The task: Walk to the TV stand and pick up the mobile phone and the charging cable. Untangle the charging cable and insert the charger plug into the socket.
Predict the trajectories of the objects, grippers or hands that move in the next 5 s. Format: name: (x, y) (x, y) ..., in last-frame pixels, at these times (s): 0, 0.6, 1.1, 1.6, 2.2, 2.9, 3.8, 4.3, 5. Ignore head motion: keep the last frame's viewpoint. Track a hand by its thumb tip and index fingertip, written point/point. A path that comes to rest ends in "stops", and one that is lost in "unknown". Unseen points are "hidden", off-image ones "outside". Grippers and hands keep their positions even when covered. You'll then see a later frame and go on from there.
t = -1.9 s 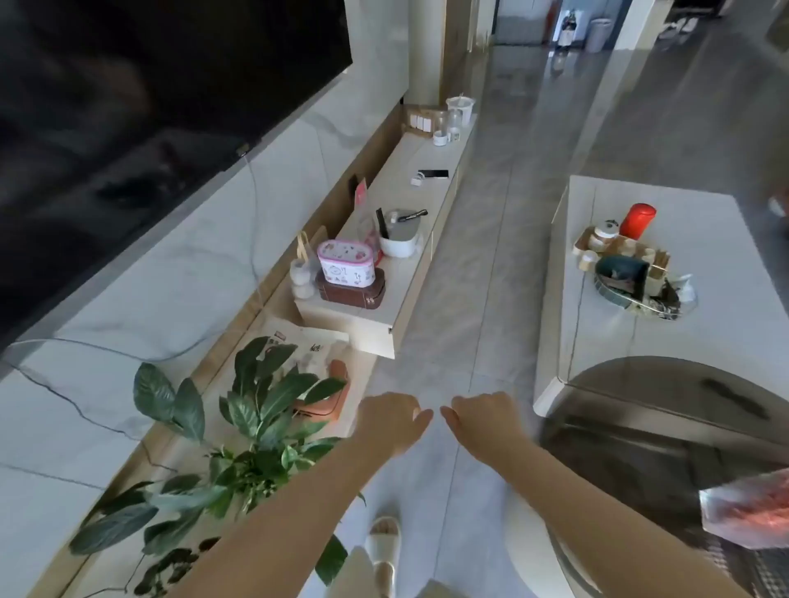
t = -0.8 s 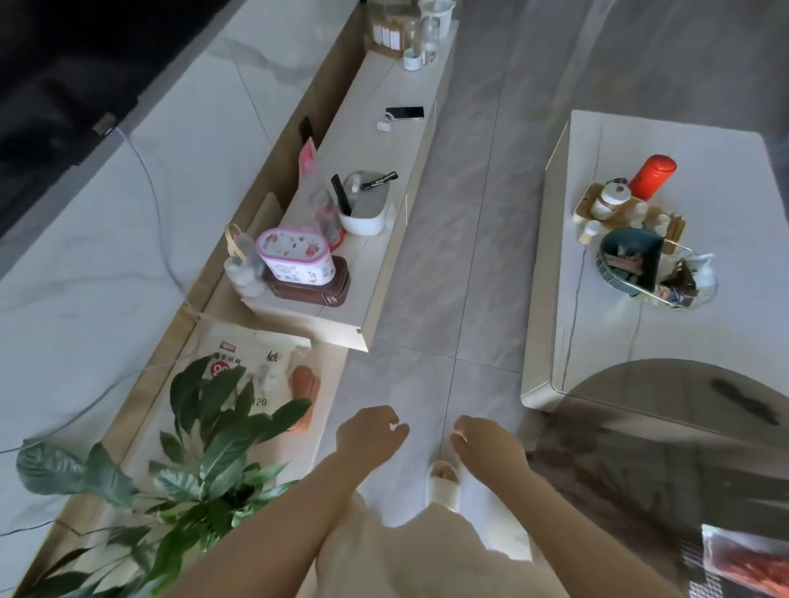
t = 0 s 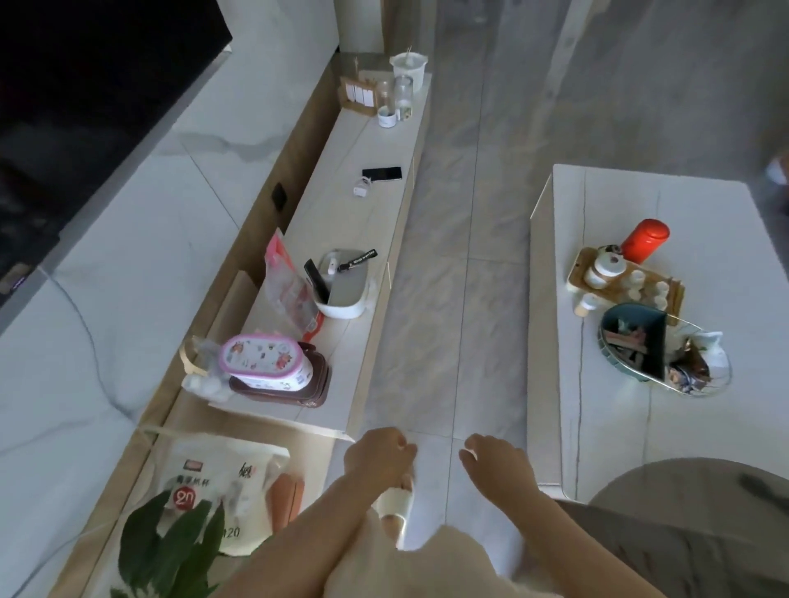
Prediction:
left hand: (411, 443)/(405, 448) (445, 305)/(437, 309) (476, 240)/(469, 250) (446, 173)/(442, 181) (453, 122)/(450, 132) (428, 107)/(428, 117) (380, 115)/(381, 125) (358, 162)/(351, 173) (352, 181)/(347, 191)
right hand: (467, 444)/(468, 444) (497, 310)/(497, 319) (517, 228)/(525, 234) (491, 165)/(500, 166) (485, 109)/(488, 114) (444, 87)/(451, 89) (372, 95)/(379, 89) (360, 147)/(358, 153) (355, 173)/(348, 178)

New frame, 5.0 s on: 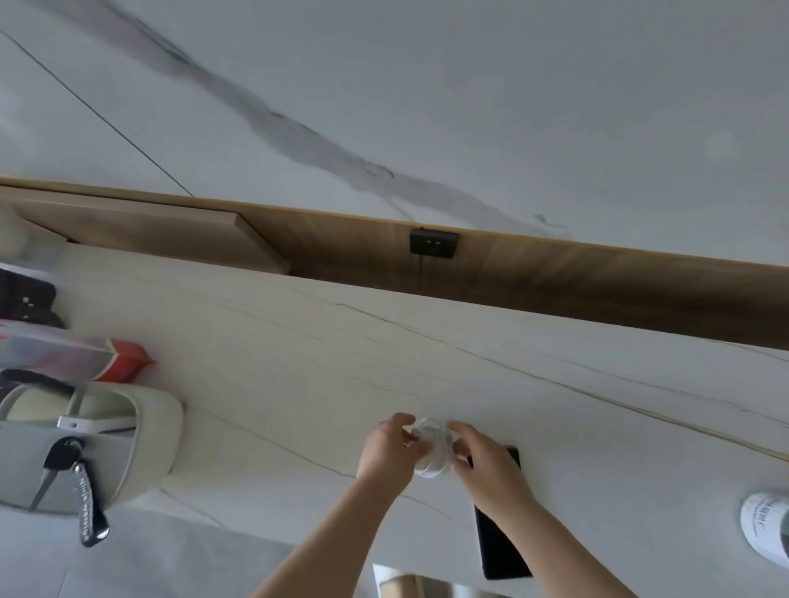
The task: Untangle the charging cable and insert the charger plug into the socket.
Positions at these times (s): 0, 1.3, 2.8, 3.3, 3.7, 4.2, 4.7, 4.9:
white charger with cable: (430, 448) (491, 370) (482, 413) (423, 365) (461, 382) (450, 378) (445, 329) (438, 304)
left hand: (429, 438)/(415, 417) (442, 371)/(450, 343) (439, 384)/(469, 372) (397, 346)/(392, 333) (442, 365)/(449, 336) (457, 330)/(432, 307) (427, 328)/(430, 323) (427, 309)/(427, 303)
right hand: (450, 448)/(445, 421) (562, 351)/(515, 353) (547, 352)/(540, 358) (528, 391)/(502, 364) (460, 401)/(468, 338) (452, 358)/(443, 330) (446, 327)/(454, 308) (449, 300)/(453, 285)

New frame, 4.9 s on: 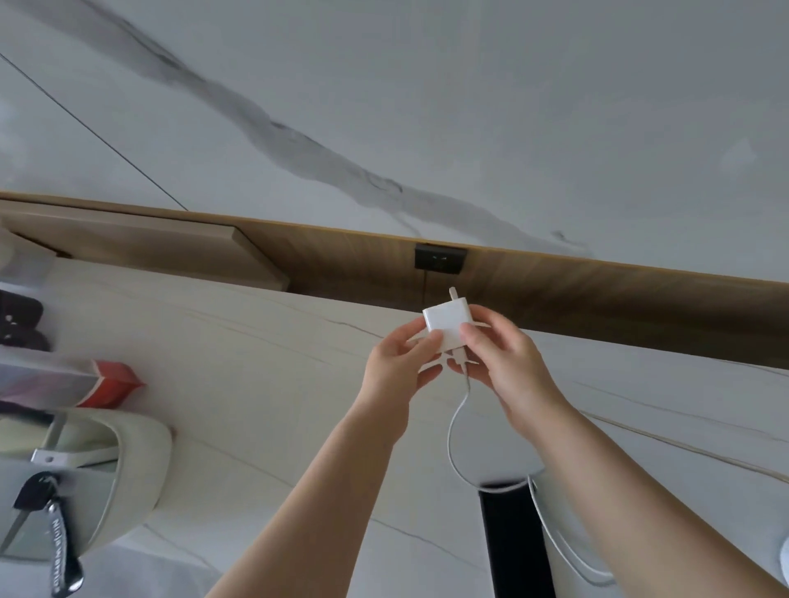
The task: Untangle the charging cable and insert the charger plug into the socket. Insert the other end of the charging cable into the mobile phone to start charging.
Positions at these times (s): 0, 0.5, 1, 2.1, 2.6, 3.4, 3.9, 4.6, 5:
black smartphone: (518, 545) (518, 545) (518, 545) (518, 545) (518, 545) (518, 545) (518, 545) (533, 554) outside
white charger with cable: (450, 328) (436, 283) (439, 275) (436, 270) (433, 267) (436, 270) (480, 395) (517, 423) (537, 414)
left hand: (437, 332)/(436, 325) (425, 288)/(424, 279) (437, 272)/(432, 267) (434, 276)/(430, 266) (433, 271)/(420, 271) (428, 323)/(428, 305) (481, 483)/(475, 458) (523, 513)/(489, 497) (625, 463)/(567, 417)
right hand: (461, 323)/(465, 306) (434, 282)/(442, 275) (442, 268)/(441, 273) (438, 272)/(439, 270) (434, 270)/(429, 272) (477, 343)/(473, 338) (558, 475)/(558, 464) (631, 494)/(615, 463) (652, 455)/(641, 455)

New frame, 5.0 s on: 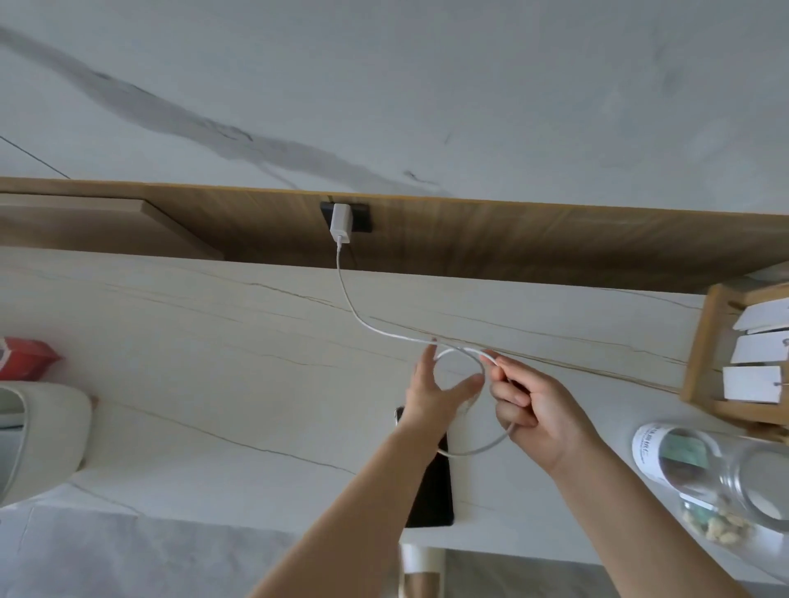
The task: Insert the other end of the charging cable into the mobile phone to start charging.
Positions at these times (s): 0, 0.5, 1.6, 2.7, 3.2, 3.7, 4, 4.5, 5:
black smartphone: (433, 483) (433, 483) (433, 483) (426, 466) (339, 418) hidden hidden hidden hidden
white charger with cable: (401, 337) (391, 329) (358, 304) (421, 338) (378, 317) hidden hidden hidden hidden
left hand: (481, 372)/(445, 343) (404, 331)/(425, 343) (350, 338)/(364, 338) (417, 445)/(412, 446) (326, 381)/(331, 385) unknown
right hand: (496, 360)/(482, 360) (468, 349)/(467, 334) (435, 394)/(438, 399) (451, 438)/(449, 457) (401, 381)/(385, 403) unknown

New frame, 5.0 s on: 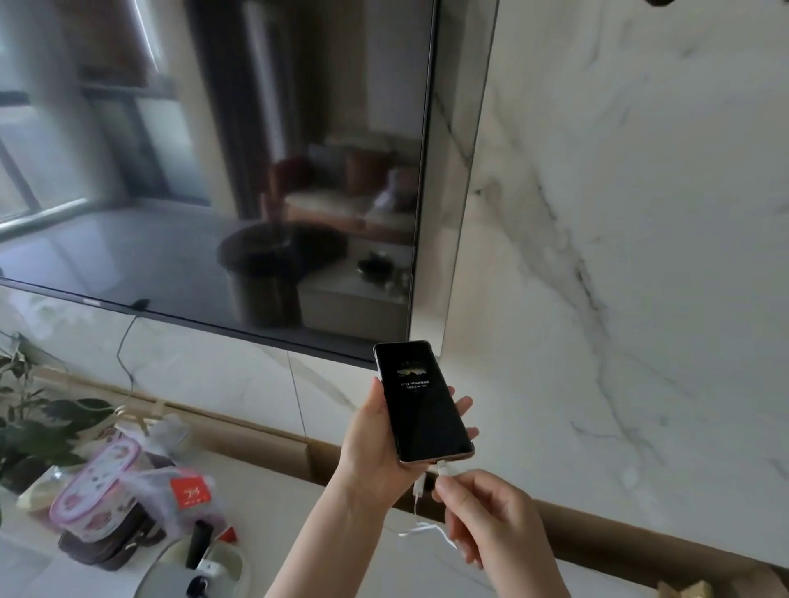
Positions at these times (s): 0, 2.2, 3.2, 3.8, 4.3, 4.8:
black smartphone: (422, 402) (532, 387) (577, 410) (523, 500) (473, 578) outside
white charger with cable: (424, 499) (501, 529) (525, 547) outside (438, 533) (426, 568)
left hand: (384, 372)/(440, 372) (459, 406)/(462, 360) (493, 396)/(506, 360) (481, 496)/(479, 468) (447, 568)/(455, 557) (454, 596)/(462, 595)
right hand: (435, 475)/(434, 506) (561, 420)/(542, 393) (574, 429)/(550, 402) (530, 520)/(515, 504) outside/(480, 590) outside

